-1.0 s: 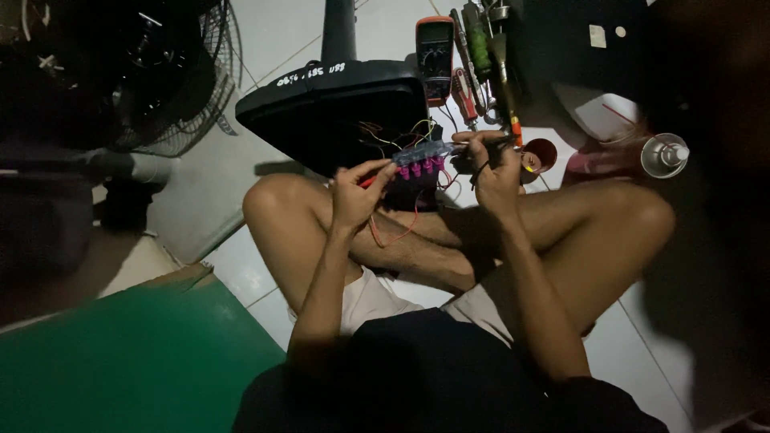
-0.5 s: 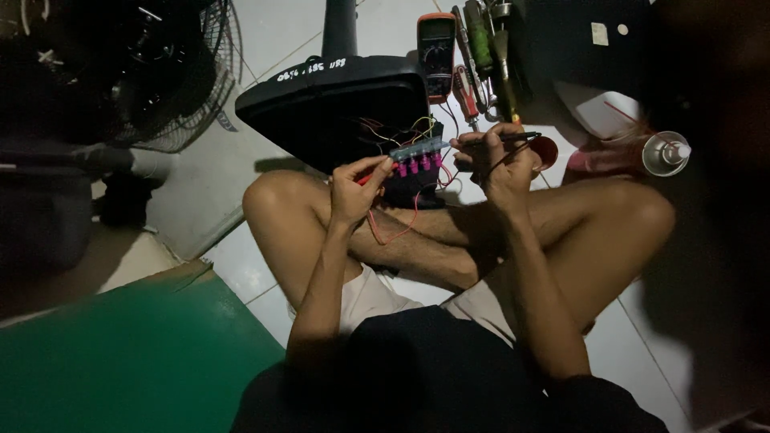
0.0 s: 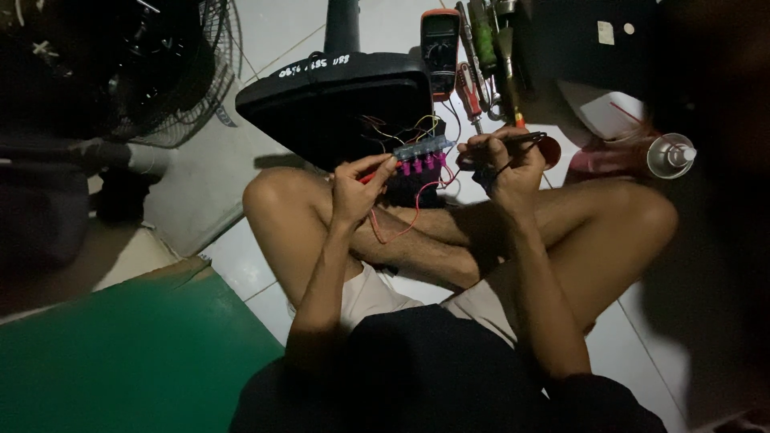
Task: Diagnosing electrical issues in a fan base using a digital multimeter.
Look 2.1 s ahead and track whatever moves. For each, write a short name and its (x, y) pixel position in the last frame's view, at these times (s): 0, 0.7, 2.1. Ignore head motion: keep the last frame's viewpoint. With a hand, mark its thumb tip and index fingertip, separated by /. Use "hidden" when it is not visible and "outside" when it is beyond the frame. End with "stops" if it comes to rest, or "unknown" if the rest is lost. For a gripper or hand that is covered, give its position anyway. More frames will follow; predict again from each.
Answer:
black multimeter probe: (516, 140) (476, 149) (469, 151)
left hand: (396, 162)/(396, 156) (401, 166)/(400, 156) (410, 175)/(405, 161)
right hand: (489, 138)/(493, 138) (447, 153)/(449, 150) (441, 154)/(446, 151)

